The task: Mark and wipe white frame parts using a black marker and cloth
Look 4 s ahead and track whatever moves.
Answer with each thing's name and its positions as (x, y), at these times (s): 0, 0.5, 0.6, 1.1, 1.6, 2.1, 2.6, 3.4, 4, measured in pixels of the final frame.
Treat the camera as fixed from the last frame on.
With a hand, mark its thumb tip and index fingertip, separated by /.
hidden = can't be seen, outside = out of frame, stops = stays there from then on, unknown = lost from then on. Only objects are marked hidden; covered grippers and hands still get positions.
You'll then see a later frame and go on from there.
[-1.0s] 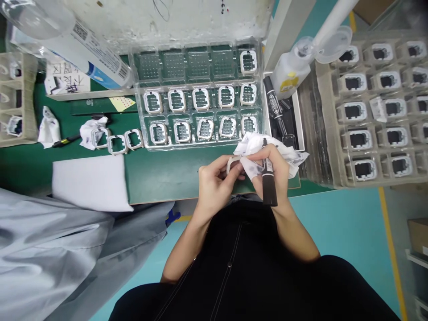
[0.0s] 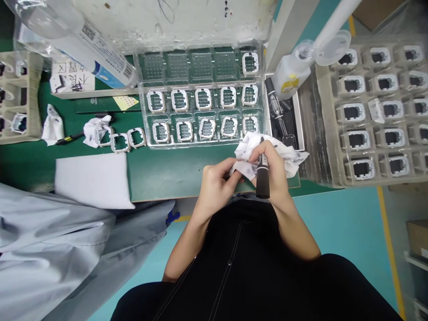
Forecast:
black marker: (262, 171) (270, 171) (270, 171) (259, 177) (271, 178) (262, 177) (276, 183) (286, 184) (274, 188)
small white wiping cloth: (245, 169) (252, 166) (251, 166) (244, 169) (256, 166) (249, 169) (260, 173) (265, 191) (252, 189)
white frame part: (235, 168) (233, 164) (233, 165) (233, 167) (231, 160) (223, 160) (232, 164) (233, 161) (234, 161)
left hand: (242, 168)/(247, 167) (248, 165)/(244, 166) (248, 165)/(245, 166) (242, 167)/(246, 167) (241, 162)/(236, 156) (236, 160)/(227, 149) (249, 166)/(238, 154) (246, 161)/(238, 154) (241, 161)/(241, 158)
right hand: (232, 166)/(252, 164) (239, 160)/(259, 163) (238, 159)/(259, 163) (238, 166)/(254, 168) (244, 164)/(260, 167) (240, 176)/(257, 164) (253, 165)/(262, 166) (260, 177)/(268, 173) (245, 179)/(257, 175)

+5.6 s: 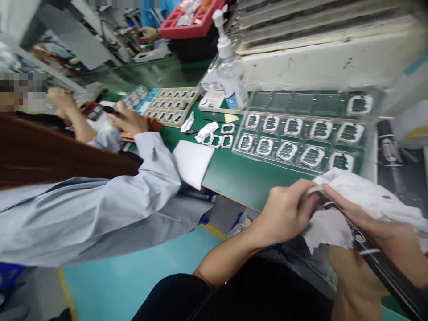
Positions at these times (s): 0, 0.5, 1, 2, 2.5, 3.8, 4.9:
black marker: hidden (381, 252) (389, 256) (404, 266) (408, 267) (384, 260) (377, 276)
small white wiping cloth: hidden (330, 230) (337, 236) (353, 251) (352, 258) (336, 244) (335, 259)
white frame part: (313, 193) (309, 193) (311, 191) (303, 190) (302, 187) (308, 191) (306, 193)
left hand: (318, 196)/(321, 191) (318, 195)/(319, 193) (316, 195)/(321, 189) (323, 189)/(308, 187) (321, 186)/(307, 184) (320, 195)/(317, 188) (320, 197)/(316, 190)

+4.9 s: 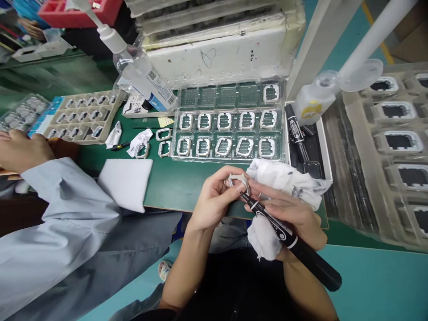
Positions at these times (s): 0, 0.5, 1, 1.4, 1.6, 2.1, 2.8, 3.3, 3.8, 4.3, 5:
black marker: (291, 239) (289, 240) (291, 234) (292, 227) (292, 226) (290, 223) (289, 221) (292, 223) (295, 222) (303, 211) (304, 219)
small white wiping cloth: (263, 237) (262, 239) (263, 231) (263, 224) (262, 224) (262, 219) (261, 218) (264, 221) (266, 224) (272, 213) (275, 201)
white frame part: (238, 184) (237, 184) (239, 182) (241, 181) (241, 181) (242, 181) (243, 182) (241, 184) (240, 184) (243, 186) (246, 187)
left hand: (247, 184)/(246, 177) (248, 182)/(243, 180) (248, 178)/(246, 175) (251, 180)/(248, 176) (250, 180)/(248, 176) (249, 181)/(250, 175) (246, 183)/(250, 176) (250, 182)/(249, 178) (250, 181)/(248, 177) (254, 185)/(252, 180) (255, 188)/(255, 183)
right hand: (254, 240)/(256, 208) (251, 211)/(247, 201) unknown

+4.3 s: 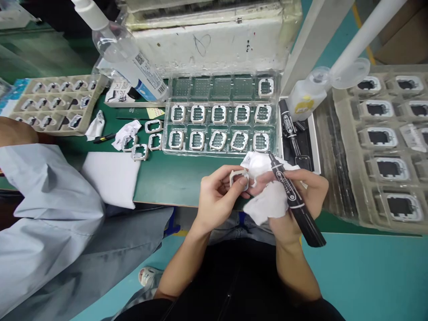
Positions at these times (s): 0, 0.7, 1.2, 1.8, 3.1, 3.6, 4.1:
black marker: (296, 201) (296, 208) (278, 207) (284, 202) (296, 207) (270, 208) (302, 212)
small white wiping cloth: (267, 203) (270, 193) (258, 187) (262, 189) (272, 193) (251, 194) (278, 197)
white frame part: (239, 179) (241, 181) (243, 181) (245, 180) (244, 181) (241, 182) (237, 81)
left hand: (249, 178)/(247, 173) (250, 181)/(250, 176) (248, 183)/(253, 177) (249, 182)/(254, 176) (248, 182)/(256, 178) (247, 184)/(255, 179) (241, 90)/(235, 76)
right hand: (265, 188)/(286, 177) (270, 181)/(281, 188) (251, 185)/(260, 188) (261, 179)/(268, 184) (272, 180)/(280, 187) (249, 188)/(256, 186) (275, 185)/(286, 189)

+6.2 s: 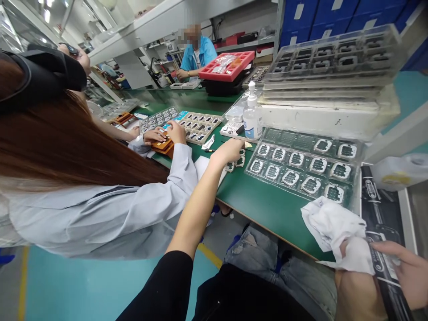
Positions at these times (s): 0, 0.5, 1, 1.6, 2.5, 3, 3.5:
black marker: hidden hidden (372, 270) (365, 261) (345, 252) (393, 266) hidden
small white wiping cloth: hidden hidden (342, 247) (341, 234) (329, 231) (350, 242) hidden
white frame part: hidden (242, 153) (289, 201) (305, 216) (301, 215) (302, 212) (301, 209)
left hand: (235, 155)/(246, 150) (237, 157)/(244, 150) (302, 210)/(291, 195) (327, 227)/(311, 222) (329, 239)/(306, 219) (321, 223)/(307, 218) (318, 219)/(306, 218)

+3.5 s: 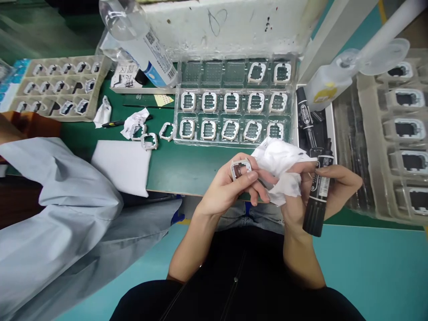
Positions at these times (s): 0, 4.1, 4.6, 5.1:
white frame part: (241, 169) (232, 50) (237, 71) (236, 70)
left hand: (262, 171)/(253, 171) (237, 70)/(232, 55) (230, 73)/(235, 64) (171, 116)/(174, 116)

